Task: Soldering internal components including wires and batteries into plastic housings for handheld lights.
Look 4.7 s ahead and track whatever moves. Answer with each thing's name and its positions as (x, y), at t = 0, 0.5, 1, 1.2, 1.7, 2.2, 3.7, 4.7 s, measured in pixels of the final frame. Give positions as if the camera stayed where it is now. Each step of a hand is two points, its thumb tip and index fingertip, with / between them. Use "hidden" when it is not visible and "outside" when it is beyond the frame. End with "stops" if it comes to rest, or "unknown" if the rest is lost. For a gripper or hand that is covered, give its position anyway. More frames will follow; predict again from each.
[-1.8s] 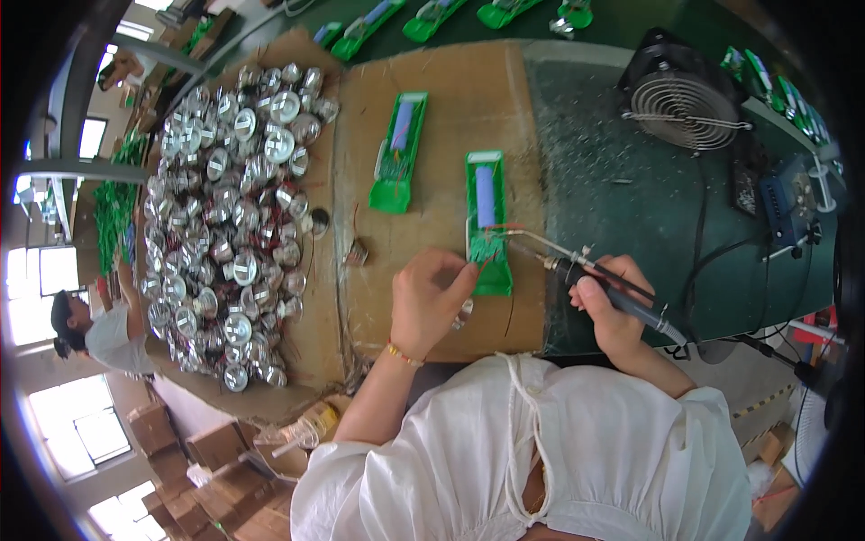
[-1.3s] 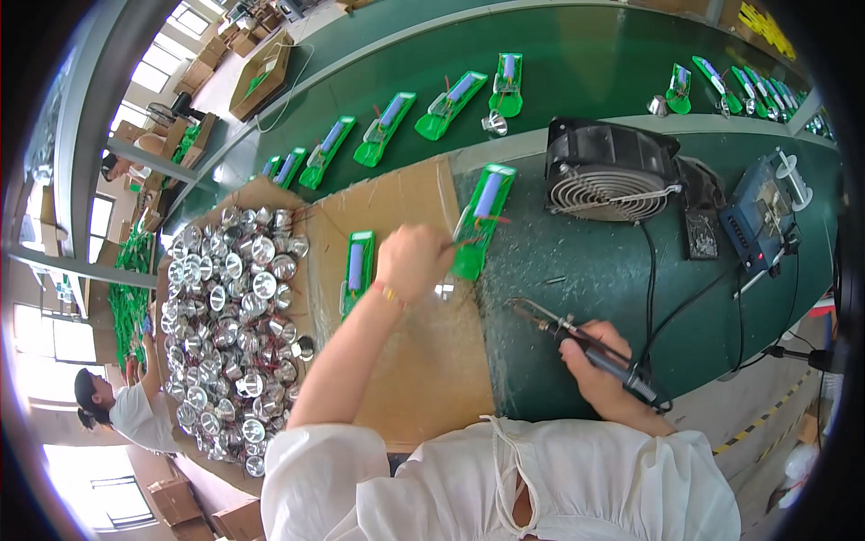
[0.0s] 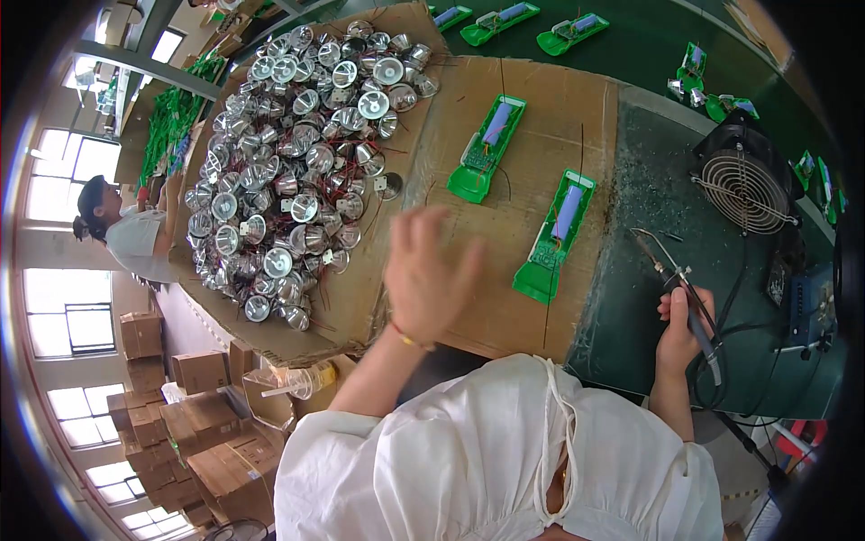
soldering iron with solder feed tube: (689, 308) (656, 345) (620, 331) (615, 331) (624, 335) (622, 339) (665, 307) (686, 292)
green housing with battery: (556, 235) (556, 235) (556, 235) (556, 235) (556, 235) (556, 235) (656, 77) (681, 73)
silver reflector with wires: hidden (456, 288) (507, 301) (509, 302) (509, 299) (507, 313) (628, 124) (663, 100)
left hand: (477, 240)/(448, 203) (468, 244)/(466, 248) (523, 265)/(513, 267) (525, 265)/(514, 268) (524, 263)/(512, 268) (530, 273)/(524, 270) (627, 86)/(611, 86) (368, 189)/(366, 166)
right hand: (679, 287)/(680, 284) (642, 332)/(650, 328) (596, 311)/(607, 309) (596, 311)/(606, 311) (610, 317)/(618, 314) (604, 320)/(614, 319) (646, 283)/(651, 287) (679, 270)/(677, 272)

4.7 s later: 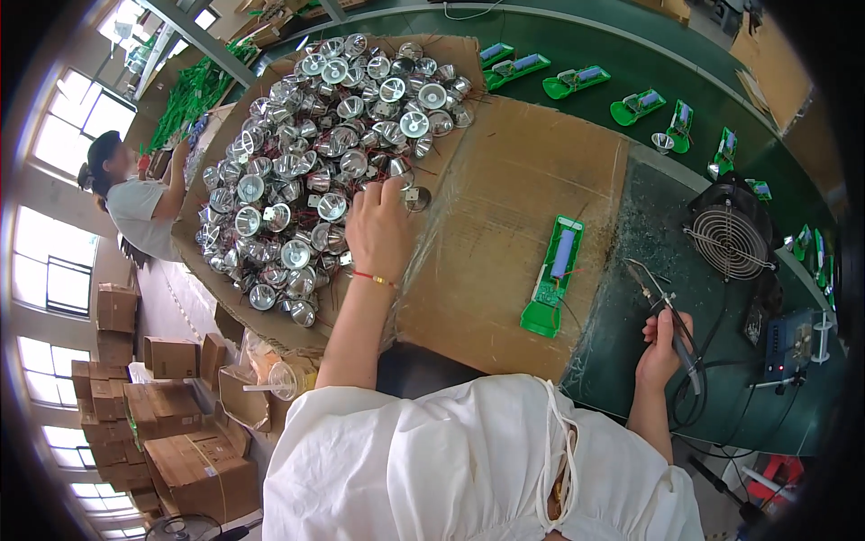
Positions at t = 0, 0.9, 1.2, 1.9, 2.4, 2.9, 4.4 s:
soldering iron with solder feed tube: (672, 329) (677, 338) (663, 355) (612, 366) (612, 359) (612, 362) (611, 372)
silver reflector with wires: (416, 199) (467, 296) (483, 328) hidden hidden hidden hidden
left hand: (398, 200)/(402, 178) (437, 205)/(435, 199) (499, 286)/(498, 287) (528, 302)/(520, 310) (528, 302)/(517, 311) (526, 301)/(515, 309) (539, 306)/(527, 307)
right hand: (668, 308)/(665, 310) (668, 310)/(665, 313) (655, 332)/(657, 330) (595, 348)/(604, 345) (597, 341)/(603, 341) (594, 344)/(604, 342) (596, 357)/(605, 356)

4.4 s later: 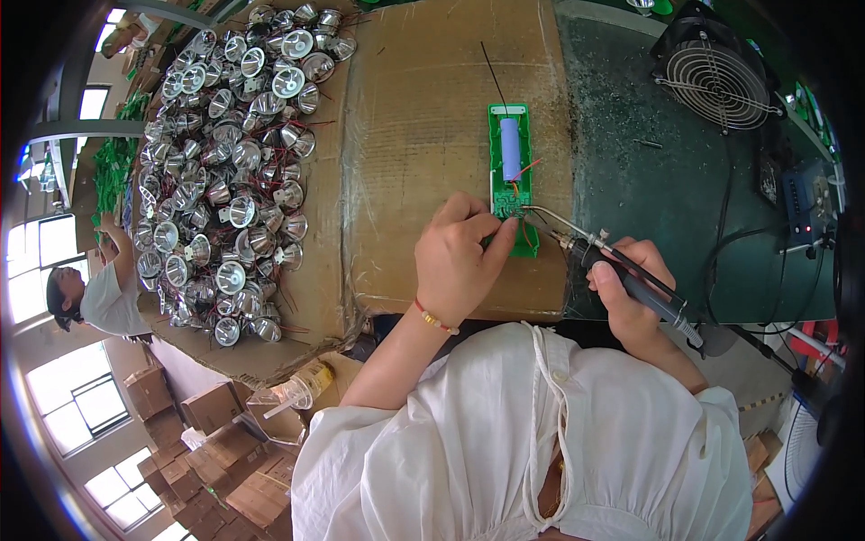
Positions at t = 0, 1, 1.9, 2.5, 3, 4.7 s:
soldering iron with solder feed tube: (622, 277) (622, 275) (624, 263) (610, 251) (625, 255) (651, 243)
left hand: (509, 221)/(495, 226) (506, 225)/(495, 228) (496, 209)/(493, 207) (492, 209)/(490, 211) (491, 212)/(489, 214) (481, 213)/(480, 213)
right hand: (598, 263)/(608, 259) (595, 259)/(607, 255) (596, 249)/(606, 242) (580, 241)/(591, 234) (597, 241)/(609, 235) (634, 225)/(641, 224)

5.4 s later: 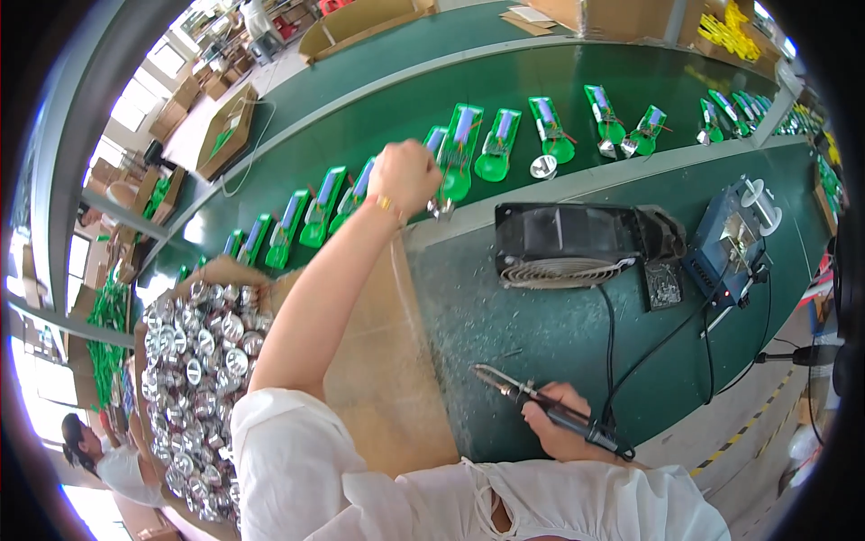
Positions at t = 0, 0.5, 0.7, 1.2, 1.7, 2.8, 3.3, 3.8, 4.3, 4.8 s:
soldering iron with solder feed tube: (557, 410) (555, 419) (553, 420) (544, 417) (558, 419) (592, 372) (604, 354) (566, 366) (561, 407) (565, 407)
green housing with battery: (459, 151) (505, 126) stops
green housing with battery: (497, 145) (497, 145) (497, 145) (497, 145) (445, 214) (298, 350) stops
green housing with battery: (431, 146) (431, 146) (431, 146) (431, 146) (431, 146) (431, 146) (431, 146) (431, 146) (431, 146) (374, 282)
green housing with battery: (355, 196) (355, 196) (355, 196) (355, 196) (355, 196) (355, 196) (355, 196) (355, 196) (412, 161) (338, 304)
silver reflector with wires: (441, 207) hidden hidden hidden hidden hidden (506, 162) stops
left hand: (426, 166)/(428, 171) (497, 151)/(486, 144) (477, 161)/(464, 152) (487, 165)/(466, 164) (404, 245)/(397, 246) unknown
right hand: (525, 405)/(536, 399) (522, 410)/(539, 402) (515, 409)/(527, 401) (513, 409)/(524, 400) (520, 416)/(535, 405) (581, 396)/(590, 389) (624, 393)/(645, 364) (537, 400)/(549, 387) (540, 409)/(552, 401) (543, 400)/(549, 395)

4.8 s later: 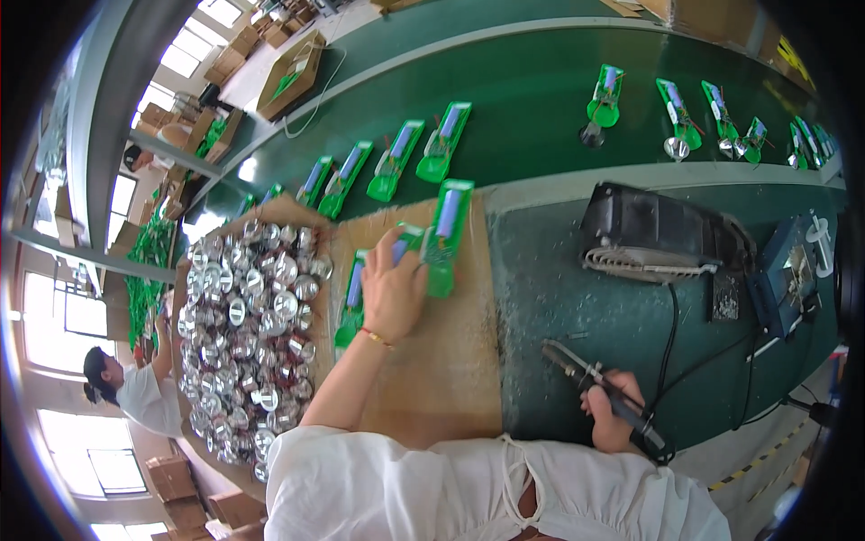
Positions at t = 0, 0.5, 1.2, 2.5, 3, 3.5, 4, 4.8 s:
soldering iron with solder feed tube: (612, 399) (629, 376) (626, 384) (537, 432) (540, 427) (544, 432) (560, 435) (536, 432)
green housing with battery: (445, 237) (440, 372) stops
green housing with battery: (401, 254) (370, 301) stops
silver reflector with wires: hidden hidden hidden (425, 453) (425, 452) (422, 454) (406, 438) hidden
silver reflector with wires: hidden hidden (355, 373) (342, 391) stops
silver reflector with wires: hidden hidden (360, 400) (347, 415) stops
left hand: (425, 266)/(420, 258) (379, 392)/(344, 376) (370, 402)/(343, 386) (440, 398)/(439, 400) (441, 396)/(440, 401) (438, 399)/(436, 401) (413, 409)/(413, 409) (441, 408)/(438, 408)
right hand: (593, 387)/(600, 383) (616, 365)/(616, 360) (610, 371)/(615, 362) (509, 424)/(522, 413) (513, 416)/(524, 409) (517, 421)/(528, 411) (534, 422)/(544, 415) (510, 423)/(523, 415)

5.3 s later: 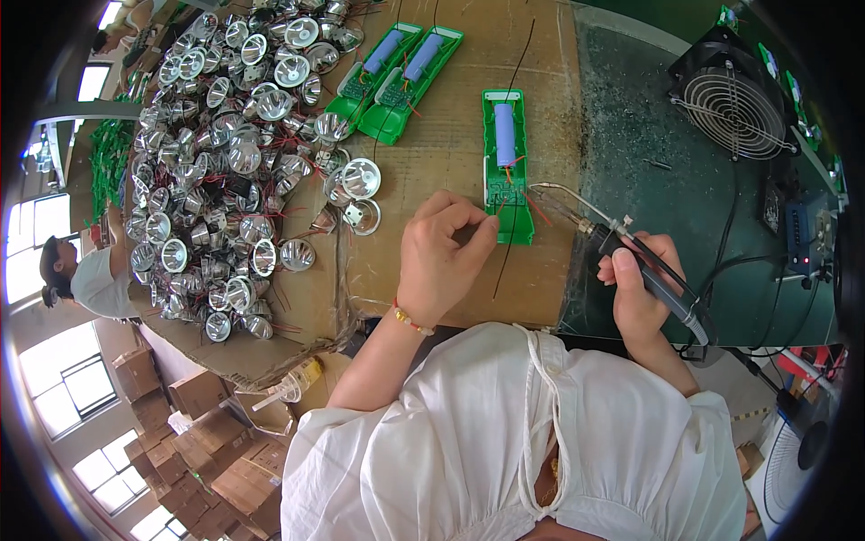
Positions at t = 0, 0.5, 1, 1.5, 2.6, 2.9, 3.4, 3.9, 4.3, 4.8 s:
soldering iron with solder feed tube: (643, 270) (659, 270) (671, 265) (661, 269) (678, 249) (679, 247) (683, 245) (687, 248) (689, 271) (642, 311)
green housing with battery: (507, 165) (507, 164) (625, 42) (685, 0) (685, 0) (685, 0) (685, 0) (685, 0) (685, 0) hidden
green housing with battery: hidden hidden outside outside (511, 104) (546, 189) stops
green housing with battery: hidden hidden outside outside (381, 229) (381, 229) (421, 176) (449, 96) stops
silver reflector with wires: hidden hidden (595, 83) (658, 10) stops
left hand: (489, 221)/(482, 223) (485, 222)/(476, 221) (573, 53)/(560, 58) outside (465, 138)/(458, 144) (496, 163)/(486, 168) (430, 207)/(439, 183) (322, 239)/(317, 230) (306, 198)/(300, 195) (521, 239)/(515, 235)
right hand: (617, 250)/(625, 243) (640, 250)/(646, 246) (643, 242)/(649, 239) (632, 251)/(642, 247) (663, 220)/(661, 223) (665, 220)/(664, 223) (671, 220)/(667, 219) (679, 222)/(673, 225) (686, 252)/(681, 247) (619, 297)/(630, 288)

